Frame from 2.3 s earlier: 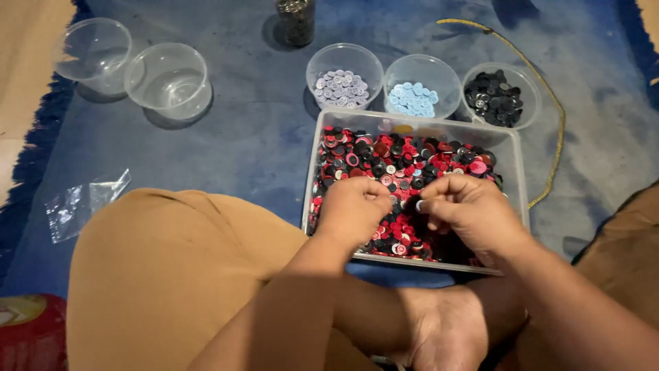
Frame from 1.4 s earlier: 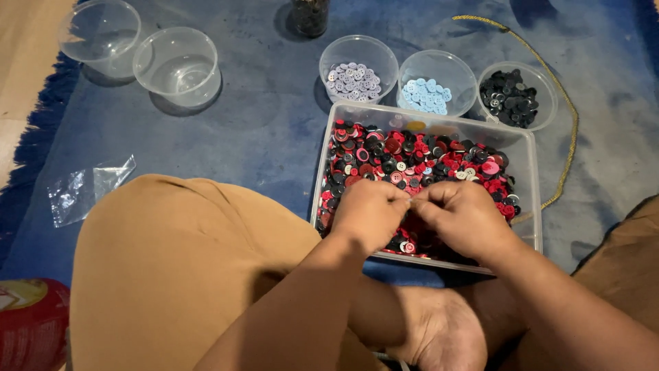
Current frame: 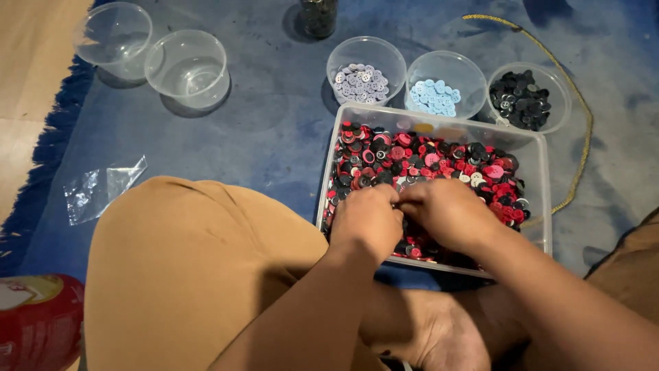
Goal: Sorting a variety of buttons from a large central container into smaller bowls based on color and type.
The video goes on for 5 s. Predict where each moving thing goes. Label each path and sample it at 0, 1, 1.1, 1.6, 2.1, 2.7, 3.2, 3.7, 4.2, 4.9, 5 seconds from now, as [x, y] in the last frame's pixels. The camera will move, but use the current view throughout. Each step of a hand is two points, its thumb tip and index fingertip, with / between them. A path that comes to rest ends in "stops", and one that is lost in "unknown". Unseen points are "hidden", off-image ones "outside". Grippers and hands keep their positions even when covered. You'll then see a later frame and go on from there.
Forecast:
black button: [396, 204] [437, 208] [442, 212] hidden hidden hidden hidden hidden hidden hidden hidden
black button: hidden hidden hidden hidden hidden hidden hidden [418, 205] [430, 208] [439, 211] [445, 205]
left hand: [393, 212]/[397, 203] [416, 210]/[412, 208] [407, 211]/[411, 204] [426, 237]/[439, 230] [418, 225]/[418, 230] [429, 250]/[439, 233] [423, 241]/[424, 242] [415, 212]/[421, 213] [419, 215]/[419, 209] [402, 209]/[415, 199] [407, 212]/[421, 206]
right hand: [409, 213]/[400, 208] [453, 215]/[442, 206] [455, 216]/[448, 208] [529, 123]/[530, 120] [515, 157]/[509, 144] [472, 196]/[463, 188] [549, 101]/[551, 91] [423, 218]/[417, 206] [447, 219]/[436, 209] [451, 215]/[442, 208] [459, 212]/[452, 207]

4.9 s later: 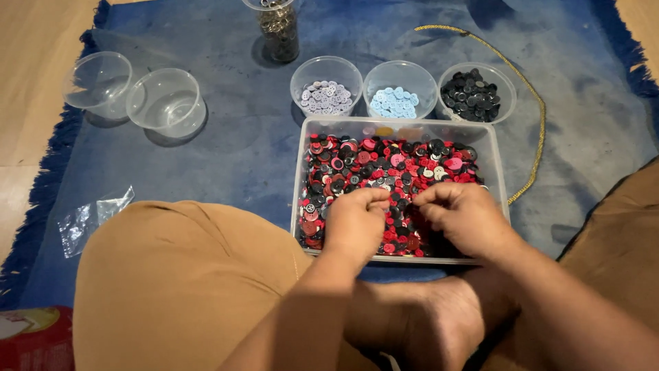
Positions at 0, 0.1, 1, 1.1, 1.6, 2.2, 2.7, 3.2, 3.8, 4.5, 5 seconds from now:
left hand: [378, 210]/[390, 199] [383, 212]/[395, 205] [410, 207]/[405, 218] [404, 208]/[408, 222] [377, 222]/[374, 224] [399, 224]/[406, 229] [404, 218]/[409, 212] [393, 229]/[393, 230] [396, 216]/[400, 223] [405, 211]/[407, 216] [406, 208]/[407, 219]
right hand: [425, 210]/[417, 205] [433, 207]/[426, 203] [427, 202]/[417, 192] [422, 207]/[414, 208] [501, 106]/[501, 103] [441, 202]/[431, 199] [417, 214]/[409, 207] [504, 104]/[504, 102] [430, 207]/[426, 202] [443, 203]/[442, 199] [421, 217]/[416, 213]

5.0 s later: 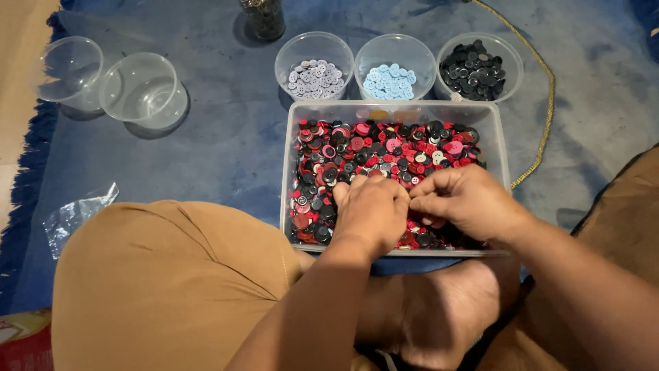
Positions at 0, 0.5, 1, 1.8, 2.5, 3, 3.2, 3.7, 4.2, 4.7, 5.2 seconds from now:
black button: hidden hidden hidden hidden [425, 207] [513, 74] hidden hidden hidden hidden hidden
left hand: [402, 196]/[403, 207] [402, 207]/[397, 216] [408, 223]/[409, 221] [416, 206]/[424, 214] [420, 207]/[416, 213] [413, 214]/[406, 219] [410, 214]/[407, 220] [414, 215]/[410, 225] [407, 218]/[406, 220] [416, 220]/[414, 212] [413, 217]/[414, 230]
right hand: [418, 205]/[413, 200] [518, 72]/[515, 66] [456, 213]/[450, 213] [457, 186]/[447, 181] [429, 216]/[426, 207] [515, 82]/[512, 72] [517, 105]/[509, 95] [451, 234]/[447, 230] [432, 205]/[430, 209] [437, 226]/[429, 224] [436, 213]/[427, 202]

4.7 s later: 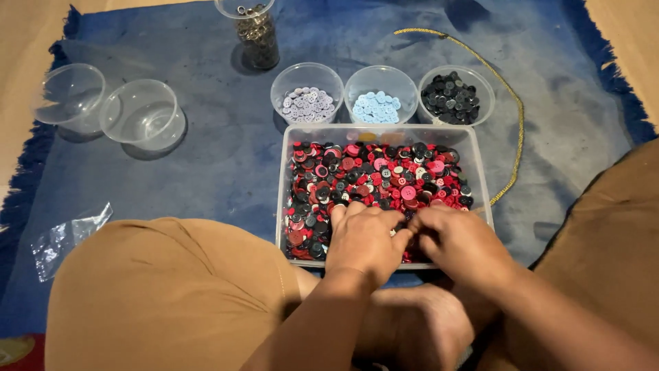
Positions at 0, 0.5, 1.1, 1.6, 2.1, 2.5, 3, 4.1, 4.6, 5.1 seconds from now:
black button: hidden [409, 230] [407, 228] [434, 164] hidden hidden hidden hidden hidden hidden
left hand: [403, 231]/[402, 224] [400, 228]/[402, 241] [398, 223]/[399, 237] [387, 231]/[391, 233] [386, 237]/[383, 243] [394, 242]/[393, 238] [394, 242]/[394, 237] [385, 232]/[387, 197] [385, 231]/[392, 210] [384, 225]/[395, 219]
right hand: [423, 237]/[416, 235] [422, 225]/[413, 215] [412, 229]/[413, 227] [450, 155]/[446, 157] [451, 130]/[447, 126] [413, 241]/[405, 235] [419, 244]/[415, 246] [398, 239]/[391, 229] [402, 239]/[406, 240] [418, 222]/[410, 224]

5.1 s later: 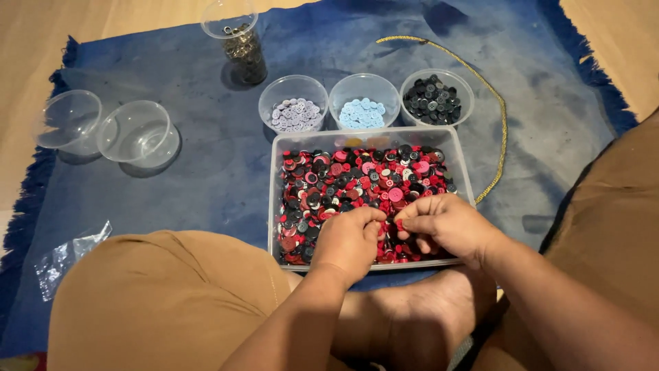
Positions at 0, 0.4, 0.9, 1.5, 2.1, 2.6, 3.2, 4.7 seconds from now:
left hand: [373, 228]/[384, 222] [369, 228]/[382, 220] [374, 238]/[381, 247] [372, 227]/[378, 229] [371, 235]/[376, 232] [330, 230]/[325, 222] [332, 236]/[332, 229] [365, 233]/[361, 219]
right hand: [406, 223]/[399, 226] [411, 213]/[402, 204] [397, 252]/[394, 245] [384, 232]/[379, 225] [395, 215]/[393, 215] [428, 146]/[425, 140] [416, 213]/[394, 208] [376, 214]/[365, 206]

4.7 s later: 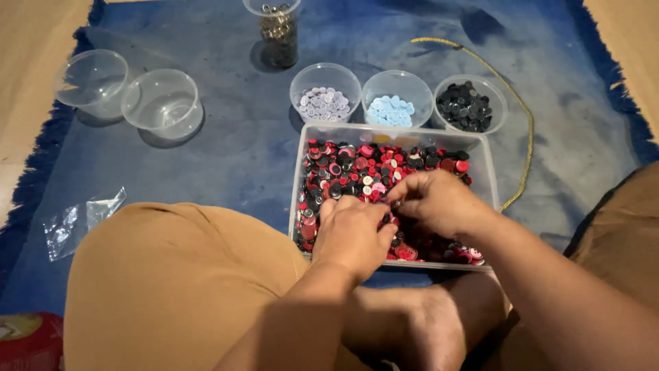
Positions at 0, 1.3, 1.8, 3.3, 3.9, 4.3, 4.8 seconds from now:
left hand: [391, 227]/[387, 213] [402, 217]/[403, 230] [396, 221]/[403, 220] [392, 220]/[400, 214] [397, 234]/[401, 235] [403, 242]/[400, 239] [399, 231]/[403, 233]
right hand: [402, 211]/[391, 201] [413, 221]/[399, 219] [408, 217]/[404, 210] [460, 158]/[455, 153] [430, 229]/[427, 227] [429, 233]/[416, 228] [416, 243]/[411, 231]

